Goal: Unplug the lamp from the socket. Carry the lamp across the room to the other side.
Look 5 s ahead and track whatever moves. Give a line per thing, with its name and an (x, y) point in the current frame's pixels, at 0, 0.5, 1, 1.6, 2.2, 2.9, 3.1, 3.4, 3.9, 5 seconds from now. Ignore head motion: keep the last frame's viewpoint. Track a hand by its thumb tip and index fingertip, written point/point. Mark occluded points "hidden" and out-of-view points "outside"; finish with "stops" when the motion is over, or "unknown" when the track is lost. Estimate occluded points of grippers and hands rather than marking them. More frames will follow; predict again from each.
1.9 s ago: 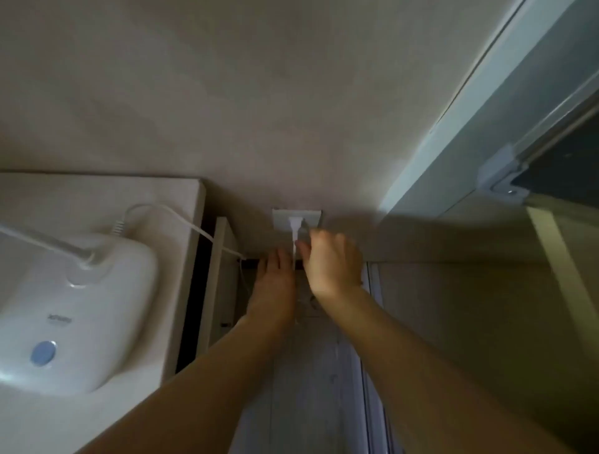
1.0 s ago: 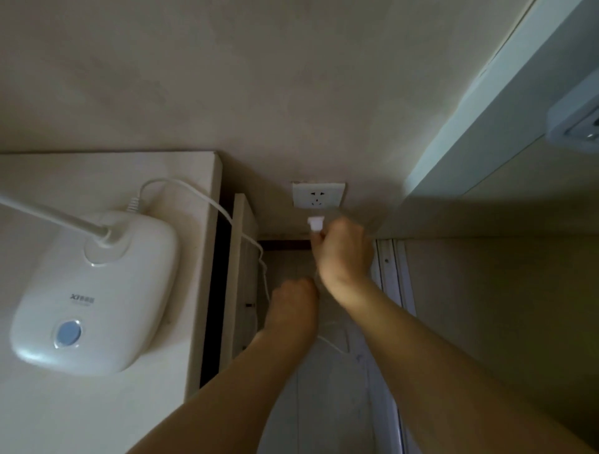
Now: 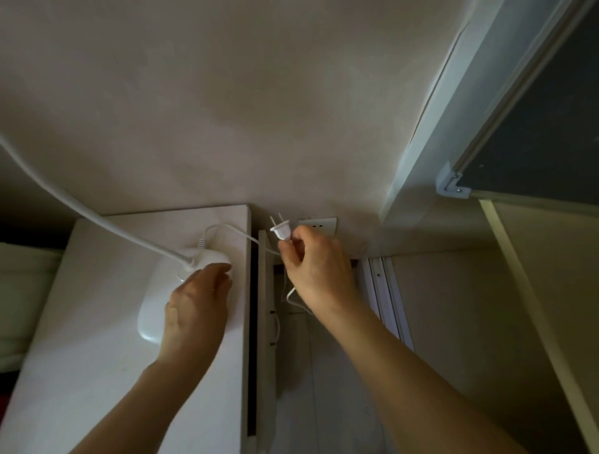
white gooseneck desk lamp: (167, 295) (167, 295) (173, 305) (207, 334) hidden hidden hidden hidden hidden hidden
white power plug with cord: (282, 230) (164, 229) (137, 236) (157, 226) hidden hidden hidden hidden hidden hidden
left hand: (224, 276)/(227, 265) (116, 246)/(102, 210) (90, 211)/(94, 205) (100, 181)/(108, 175) unknown
right hand: (281, 240)/(290, 247) (175, 246)/(176, 233) (145, 242)/(153, 240) (182, 254)/(175, 236) unknown

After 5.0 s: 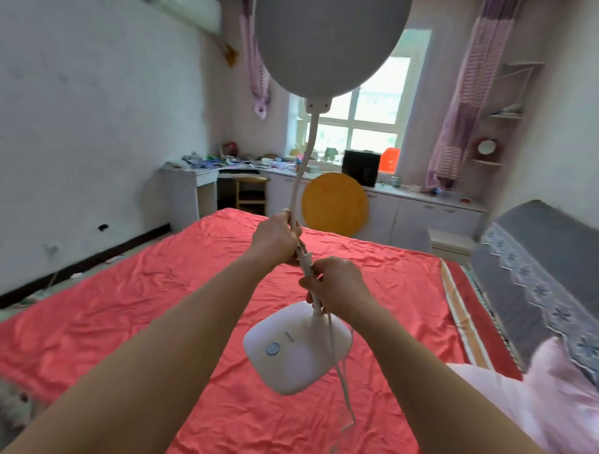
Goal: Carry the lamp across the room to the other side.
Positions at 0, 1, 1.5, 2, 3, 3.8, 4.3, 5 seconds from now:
white gooseneck desk lamp: (296, 345) (118, 294) outside outside outside outside outside outside
white power plug with cord: (305, 259) (106, 226) outside outside outside outside outside outside
left hand: (299, 226)/(297, 228) (87, 201)/(90, 202) outside outside outside outside outside outside
right hand: (307, 279)/(306, 284) (113, 242)/(116, 247) outside outside outside outside outside outside

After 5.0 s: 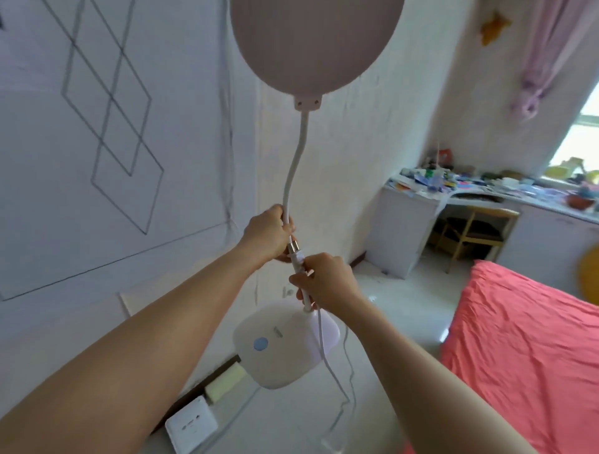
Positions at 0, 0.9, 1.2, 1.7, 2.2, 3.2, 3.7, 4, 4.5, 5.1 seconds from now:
white gooseneck desk lamp: (285, 342) (340, 300) (377, 264) (414, 258) (422, 239) (448, 201) (456, 196) (452, 188) (451, 176) (488, 178)
white power plug with cord: (297, 257) (363, 241) (393, 214) (432, 212) (445, 199) (467, 173) (472, 171) (468, 165) (469, 156) (505, 158)
left hand: (291, 223)/(291, 225) (364, 214)/(365, 216) (393, 190)/(393, 191) (433, 189)/(434, 192) (449, 180)/(449, 180) (472, 159)/(473, 160) (477, 157)/(477, 158) (473, 152)/(473, 152) (475, 145)/(475, 145) (511, 146)/(511, 146)
right hand: (295, 276)/(298, 281) (357, 255)/(358, 259) (388, 226)/(389, 229) (427, 223)/(428, 226) (439, 210)/(439, 213) (464, 181)/(463, 184) (471, 176)/(469, 180) (464, 170)/(464, 173) (465, 161)/(465, 163) (501, 163)/(501, 165)

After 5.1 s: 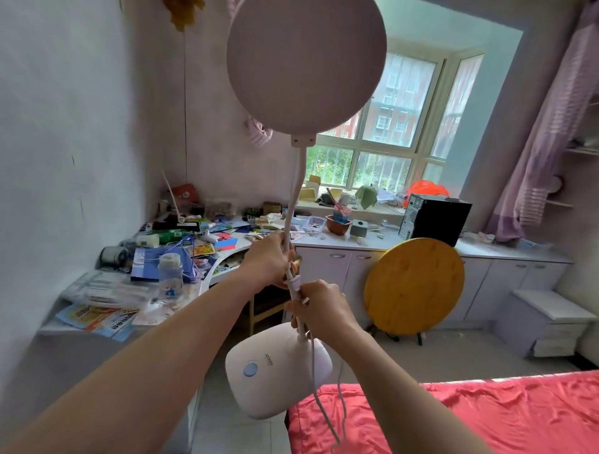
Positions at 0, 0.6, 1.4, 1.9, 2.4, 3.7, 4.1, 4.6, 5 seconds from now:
white gooseneck desk lamp: (277, 369) (294, 315) (263, 248) (285, 227) (290, 218) (318, 204) (346, 205) (373, 207) (387, 206)
white power plug with cord: (294, 283) (309, 253) (279, 211) (294, 196) (299, 191) (328, 184) (357, 186) (387, 191) (405, 191)
left hand: (294, 248)/(295, 247) (309, 226)/(310, 226) (282, 192)/(282, 192) (293, 180)/(294, 181) (298, 179)/(299, 179) (331, 175)/(331, 175) (360, 177)/(361, 177) (391, 182)/(391, 183) (411, 183)/(412, 185)
right hand: (289, 300)/(291, 303) (305, 265)/(305, 268) (275, 219)/(275, 221) (292, 203)/(292, 206) (297, 199)/(297, 200) (325, 188)/(326, 191) (354, 190)/(354, 192) (383, 194)/(384, 196) (401, 194)/(401, 198)

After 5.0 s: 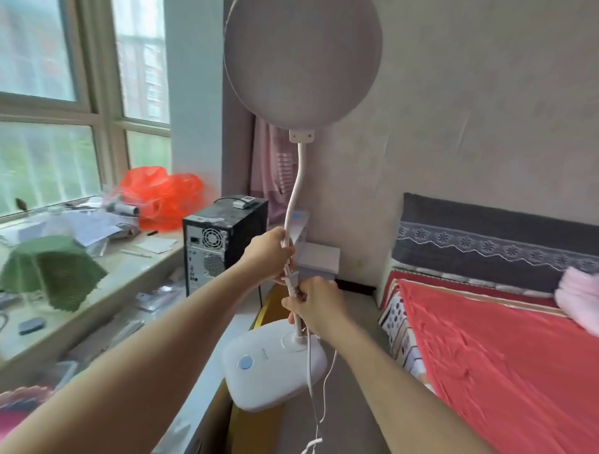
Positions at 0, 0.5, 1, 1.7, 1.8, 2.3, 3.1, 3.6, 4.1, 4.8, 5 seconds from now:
white gooseneck desk lamp: (273, 363) (299, 330) (346, 289) (354, 251) (352, 246) (351, 232) (372, 222) (363, 210) (356, 205) (363, 202) (363, 203)
white power plug with cord: (292, 279) (319, 267) (358, 241) (365, 217) (363, 213) (360, 204) (377, 199) (368, 190) stops
left hand: (290, 246)/(291, 248) (320, 239)/(320, 241) (357, 220)/(357, 221) (362, 203)/(363, 204) (360, 200)/(362, 201) (359, 192)/(360, 193) (372, 190)/(376, 189) (365, 183)/(368, 183) (360, 181)/(362, 181) stops
right hand: (286, 296)/(292, 307) (313, 279)/(315, 285) (354, 251)/(356, 256) (362, 227)/(363, 230) (360, 221)/(361, 224) (359, 210)/(359, 213) (377, 205)/(379, 206) (367, 196)/(369, 197) (361, 193)/(361, 194) (365, 191)/(366, 192) (364, 193)/(366, 193)

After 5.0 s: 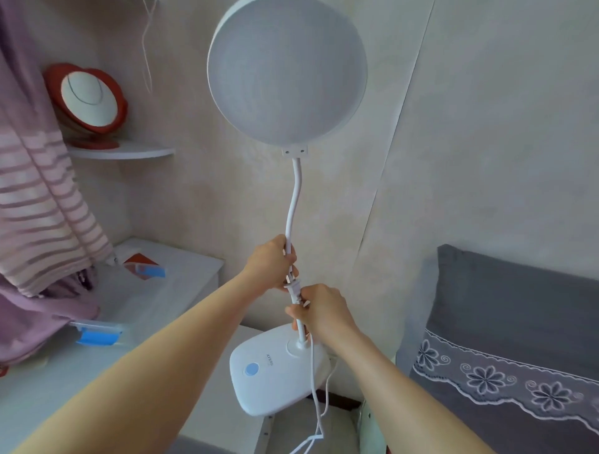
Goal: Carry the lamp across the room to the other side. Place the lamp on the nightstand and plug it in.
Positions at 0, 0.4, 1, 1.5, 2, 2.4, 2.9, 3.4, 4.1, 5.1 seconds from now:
white gooseneck desk lamp: (279, 369) (279, 328) (273, 322) (270, 348) (262, 357) (260, 357) (259, 352) (259, 351) (262, 355) (265, 353)
white power plug with cord: (293, 287) (290, 269) (277, 284) (273, 315) (266, 328) (264, 327) (264, 321) (264, 322) (286, 336) (327, 363)
left hand: (288, 256)/(293, 256) (288, 242)/(291, 243) (271, 260)/(273, 261) (268, 296)/(270, 297) (264, 312)/(265, 314) (263, 312)/(264, 314) (264, 308)/(265, 309) (256, 328)/(255, 316) (266, 362)/(259, 343) (271, 361)/(261, 343)
right hand: (293, 308)/(298, 316) (291, 284)/(292, 289) (280, 295)/(281, 298) (274, 322)/(276, 327) (265, 336)/(267, 339) (262, 336)/(265, 340) (263, 330)/(264, 334) (263, 330)/(266, 332) (286, 342)/(285, 348) (328, 367)/(326, 370)

